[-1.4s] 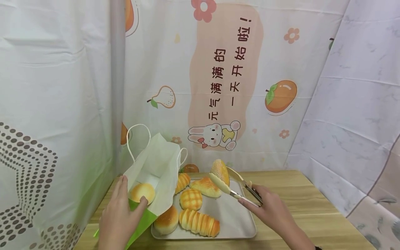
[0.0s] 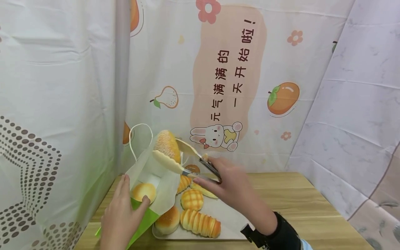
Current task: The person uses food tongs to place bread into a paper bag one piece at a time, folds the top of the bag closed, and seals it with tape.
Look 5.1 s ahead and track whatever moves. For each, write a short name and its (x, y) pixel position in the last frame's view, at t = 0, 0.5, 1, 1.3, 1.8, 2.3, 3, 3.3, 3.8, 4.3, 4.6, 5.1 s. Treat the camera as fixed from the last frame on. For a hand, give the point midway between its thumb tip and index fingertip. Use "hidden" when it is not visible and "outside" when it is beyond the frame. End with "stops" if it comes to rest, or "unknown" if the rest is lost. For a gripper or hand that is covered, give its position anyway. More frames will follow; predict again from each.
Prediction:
food tongs with cream tips: (193, 165) (171, 186) (166, 191) (162, 192) (158, 192) (157, 192) (165, 190) (171, 175) (220, 158) (232, 192) (228, 193) (226, 194)
oblong sugar-dusted bread: (167, 147) (148, 174) (145, 186) (144, 190) (149, 197) (151, 197) stops
triangular golden bread: (204, 190) (204, 190) (204, 190) (204, 190) (204, 190) (204, 190) (204, 190) (204, 190) (204, 190) (204, 190) (204, 190) (214, 181)
right hand: (203, 173) (182, 196) (178, 202) (175, 203) (169, 206) (167, 205) (175, 201) (179, 180) (229, 165) (243, 203) (237, 204) (233, 203)

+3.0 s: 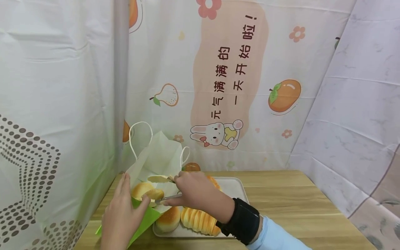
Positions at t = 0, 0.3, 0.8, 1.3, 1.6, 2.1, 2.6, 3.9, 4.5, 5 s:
food tongs with cream tips: (165, 189) (172, 174) (221, 157) (232, 190) (228, 191) (227, 192) (233, 196) (234, 198) (238, 194) (237, 188)
triangular golden bread: (213, 183) (213, 183) (213, 183) (213, 183) (213, 183) (215, 180) (222, 182) (223, 186) (225, 183) (224, 177)
right hand: (176, 200) (180, 179) (230, 163) (243, 201) (237, 202) (233, 201) (241, 207) (244, 210) (244, 200) (244, 194)

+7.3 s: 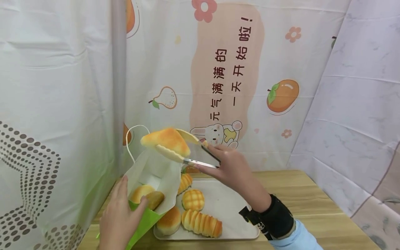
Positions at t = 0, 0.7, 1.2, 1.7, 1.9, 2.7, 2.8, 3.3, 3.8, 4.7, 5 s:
food tongs with cream tips: (193, 153) (174, 170) (177, 180) (176, 183) (172, 183) (157, 177) (157, 176) (157, 178) (155, 182) (172, 156) (200, 149)
triangular golden bread: (166, 141) (145, 160) (149, 170) (156, 181) (154, 182) (148, 172) (149, 172) (155, 172) (153, 176) (157, 179) (157, 179)
right hand: (203, 157) (183, 175) (185, 183) (185, 189) (182, 192) (167, 187) (168, 186) (166, 184) (164, 184) (182, 165) (209, 154)

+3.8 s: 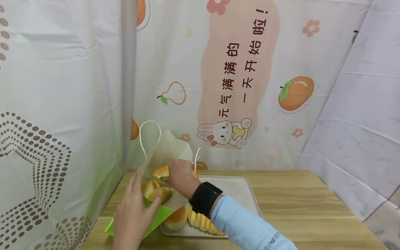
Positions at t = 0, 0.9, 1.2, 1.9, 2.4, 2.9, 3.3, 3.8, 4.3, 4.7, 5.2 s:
food tongs with cream tips: (162, 178) (181, 154) (210, 147) (240, 198) (230, 225) (235, 223) (251, 217) (251, 220) (252, 219) (252, 218) (252, 214)
long ridged spiral bread: (204, 222) (204, 222) (204, 222) (204, 222) (204, 222) (215, 220) (232, 213) (236, 209) (235, 210) (235, 209) (236, 205)
right hand: (171, 181) (191, 163) (219, 153) (251, 205) (241, 231) (246, 227) (261, 221) (262, 226) (263, 226) (263, 226) (263, 222)

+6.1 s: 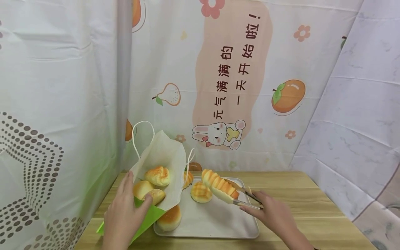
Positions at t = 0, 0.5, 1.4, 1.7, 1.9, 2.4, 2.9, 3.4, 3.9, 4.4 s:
food tongs with cream tips: (240, 197) (241, 180) (213, 155) (194, 160) (185, 169) (183, 183) (179, 186) (166, 188) (164, 186) (156, 186)
long ridged spiral bread: (220, 185) (219, 167) (188, 141) (167, 148) (157, 157) (158, 171) (159, 181) (150, 186) (153, 183) (149, 180)
right hand: (250, 206) (249, 186) (224, 161) (205, 166) (195, 175) (192, 190) (190, 195) (177, 201) (173, 196) (165, 190)

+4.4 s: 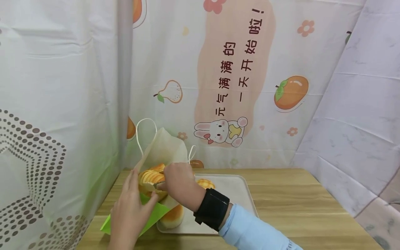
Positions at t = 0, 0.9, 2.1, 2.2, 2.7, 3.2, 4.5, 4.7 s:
food tongs with cream tips: (159, 184) (160, 183) (233, 156) (239, 166) (229, 196) (226, 197) (232, 200) (233, 200)
round crosshatched bun: (206, 185) (206, 185) (206, 185) (206, 185) (206, 185) (221, 186) (224, 186) (227, 186)
right hand: (168, 188) (169, 191) (241, 167) (246, 176) (240, 205) (236, 205) (242, 210) (244, 210)

